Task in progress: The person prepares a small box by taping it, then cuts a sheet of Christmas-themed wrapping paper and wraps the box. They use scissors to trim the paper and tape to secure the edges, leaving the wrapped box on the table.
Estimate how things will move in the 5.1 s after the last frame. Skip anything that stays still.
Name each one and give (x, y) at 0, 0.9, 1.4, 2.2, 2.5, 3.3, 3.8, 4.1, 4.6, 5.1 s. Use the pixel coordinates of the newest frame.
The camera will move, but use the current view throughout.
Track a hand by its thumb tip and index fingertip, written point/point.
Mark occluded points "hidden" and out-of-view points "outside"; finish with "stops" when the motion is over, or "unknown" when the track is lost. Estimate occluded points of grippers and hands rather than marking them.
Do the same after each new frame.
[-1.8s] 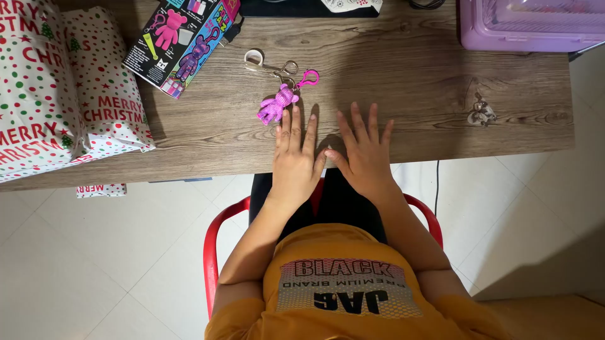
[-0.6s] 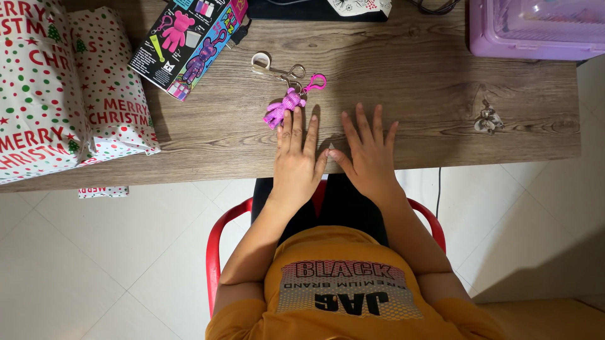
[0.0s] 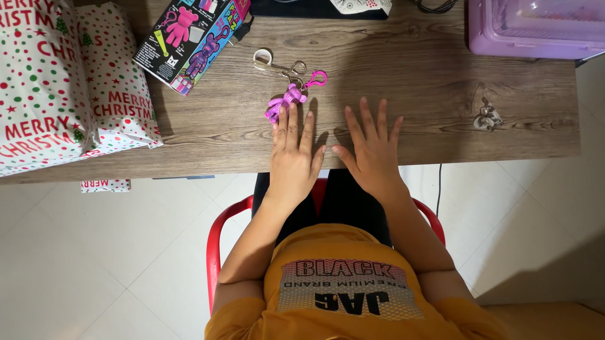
pink bear keychain: (286, 103) (319, 109) (342, 113) (424, 69) (424, 25) (379, 73) hidden hidden hidden hidden
small colorful toy box: (192, 40) (192, 40) (192, 40) (324, 72) (358, 92) (366, 107) (362, 108) (362, 104) (346, 143) (334, 112)
left hand: (324, 147)/(310, 112) (317, 129)/(310, 104) (241, 53)/(196, 5) (332, 110)/(287, 67) (353, 128)/(344, 102) (375, 126)/(329, 72) (369, 118)/(321, 67) (371, 119)/(317, 64) (340, 92)/(334, 85) (301, 69)/(299, 81)
right hand: (333, 147)/(349, 109) (332, 123)/(349, 92) (338, 107)/(347, 86) (417, 70)/(451, 26) (412, 33)/outside (375, 96)/(345, 84) (387, 72)/(370, 72) (362, 94)/(375, 64) (365, 81)/(364, 90) (349, 122)/(347, 78)

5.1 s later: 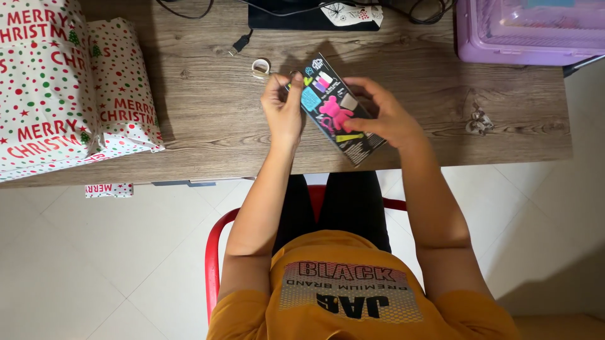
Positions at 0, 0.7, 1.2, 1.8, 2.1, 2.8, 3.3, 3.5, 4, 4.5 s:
small roll of white tape: (261, 68) (261, 68) (263, 57) hidden hidden (302, 119) (323, 143) (329, 140) (336, 146) (343, 125)
left hand: (299, 74)/(297, 86) (327, 82)/(321, 60) (281, 89)/(270, 50) (281, 76)/(273, 67) (282, 95)/(269, 91) (311, 132)/(308, 122) (323, 137)/(330, 125) (332, 140)/(333, 127) (334, 140)/(336, 126) (343, 138)/(339, 131)
right hand: (345, 125)/(343, 83) (354, 114)/(367, 75) (350, 75)/(352, 66) (342, 82)/(353, 57) (328, 101)/(330, 80) (327, 121)/(321, 107) (346, 138)/(342, 137) (350, 141)/(349, 137) (357, 146)/(354, 144) (347, 139)/(353, 135)

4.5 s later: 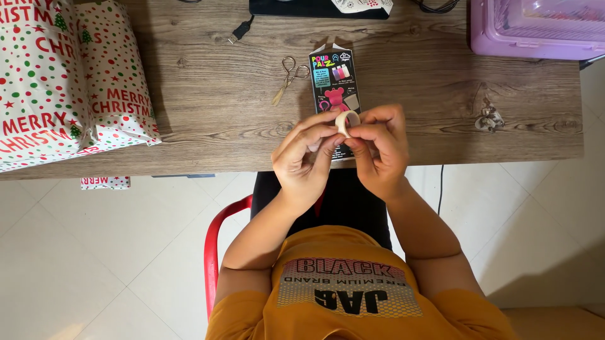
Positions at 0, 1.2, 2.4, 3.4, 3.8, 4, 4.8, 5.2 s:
small colorful toy box: (336, 96) (336, 96) (336, 96) (330, 100) (369, 82) stops
small roll of white tape: (348, 123) (376, 124) (318, 120) (283, 90) (285, 85) stops
small metal scissors: (289, 77) (289, 77) (289, 77) (289, 77) (289, 77) (293, 86) (302, 103) (308, 115)
left hand: (340, 135)/(337, 127) (280, 105)/(277, 105) (310, 148)/(308, 129) (288, 123)/(285, 102) (295, 124)/(290, 99) (297, 128)/(292, 101) (295, 125)/(288, 97) (296, 125)/(290, 95)
right hand: (345, 136)/(350, 132) (363, 129)/(375, 137) (316, 135)/(297, 98) (326, 145)/(323, 107) (307, 93)/(295, 77) (297, 93)/(285, 77) (326, 115)/(316, 95) (318, 126)/(313, 112)

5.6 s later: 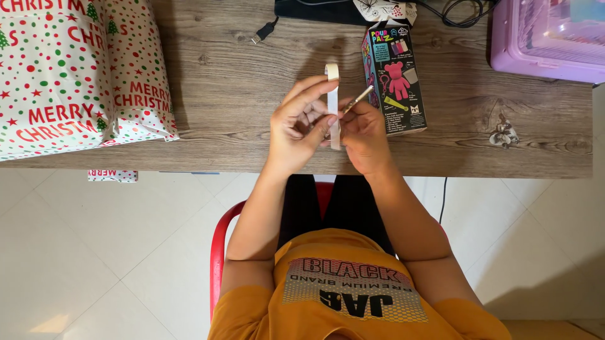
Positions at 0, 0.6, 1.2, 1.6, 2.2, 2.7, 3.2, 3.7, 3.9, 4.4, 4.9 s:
small colorful toy box: (394, 80) (394, 80) (394, 80) (394, 80) (394, 80) (394, 80) (394, 80) (394, 80) (394, 80) (394, 80) (375, 61)
small roll of white tape: (332, 71) (311, 34) (316, 38) (327, 51) (346, 63) (357, 93) (335, 80) (296, 46) (292, 38) (295, 72) (296, 78)
small metal scissors: (354, 104) (285, 138) (315, 131) (338, 144) (349, 161) (369, 148) (343, 136) (319, 115) (310, 109) (303, 97) (303, 97)
cut strip of white tape: hidden hidden hidden hidden hidden hidden hidden (300, 132) (305, 128) (348, 87) (430, 22)
left hand: (333, 118)/(333, 85) (328, 78)/(316, 42) (317, 85)/(313, 44) (323, 102)/(331, 63) (331, 117)/(345, 78) (330, 140)/(350, 102) (321, 140)/(337, 97) (304, 120)/(311, 60) (310, 120)/(310, 51) (307, 94)/(302, 72) (363, 72)/(333, 26)
right hand: (335, 130)/(340, 105) (342, 78)/(341, 69) (323, 166)/(311, 155) (333, 165)/(337, 163) (359, 172)/(356, 158) (367, 165)/(367, 145) (356, 159)/(352, 147) (330, 130)/(328, 123) (322, 111)/(321, 105) (360, 85)/(364, 78) (354, 94)/(429, 47)

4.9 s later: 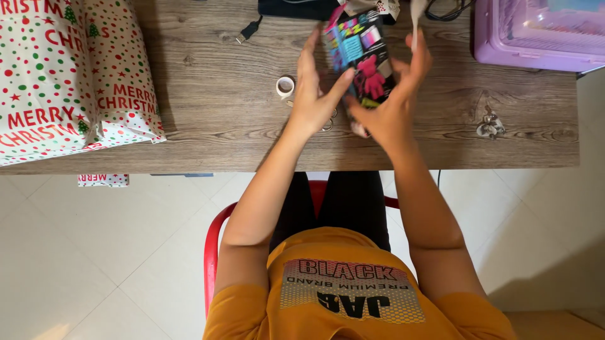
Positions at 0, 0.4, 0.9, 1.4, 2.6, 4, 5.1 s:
small colorful toy box: (360, 64) (363, 88) (381, 88) (371, 80) (371, 83) (358, 88) (391, 79)
cut strip of white tape: (416, 19) (427, 48) (386, 71) (378, 53) (372, 71) (357, 38) hidden
left hand: (352, 73)/(319, 29) (360, 76)/(351, 48) (376, 104)/(366, 57) (374, 106)/(354, 71) (371, 109)/(357, 70) (328, 79)/(324, 61) (293, 107)/(292, 97)
right hand: (346, 95)/(417, 44) (391, 105)/(448, 66) (415, 48)/(439, 12) (381, 42)/(401, 37) (391, 69)/(391, 35) (369, 83)/(395, 27) (311, 112)/(299, 92)

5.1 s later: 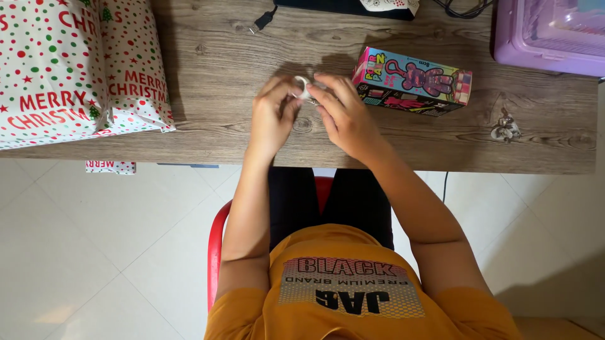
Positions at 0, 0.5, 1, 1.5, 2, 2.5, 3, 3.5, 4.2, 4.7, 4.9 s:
small roll of white tape: (301, 87) (322, 104) (331, 117) (332, 117) (320, 118) (328, 101) (324, 100) (329, 116) (330, 111) (327, 112) (327, 118)
small metal scissors: (302, 96) (302, 96) (302, 96) (302, 96) (335, 122) (342, 148) (344, 153) (358, 165) (353, 127) (355, 122) (350, 125)
left hand: (300, 102)/(300, 92) (323, 117)/(317, 100) (314, 111)/(310, 113) (326, 123)/(300, 90) (322, 99)/(319, 71) (322, 86)/(318, 57) (329, 94)/(333, 75) (332, 113)/(344, 81) (335, 132)/(352, 95) (334, 126)/(355, 90) (332, 134)/(360, 91)
right hand: (319, 109)/(309, 88) (324, 116)/(326, 109) (325, 135)/(337, 123) (330, 132)/(332, 125) (334, 141)/(334, 137) (349, 170)/(352, 166) (356, 168)/(351, 159) (364, 169)/(359, 157) (360, 150)/(364, 130) (360, 144)/(369, 128) (355, 147)/(360, 129)

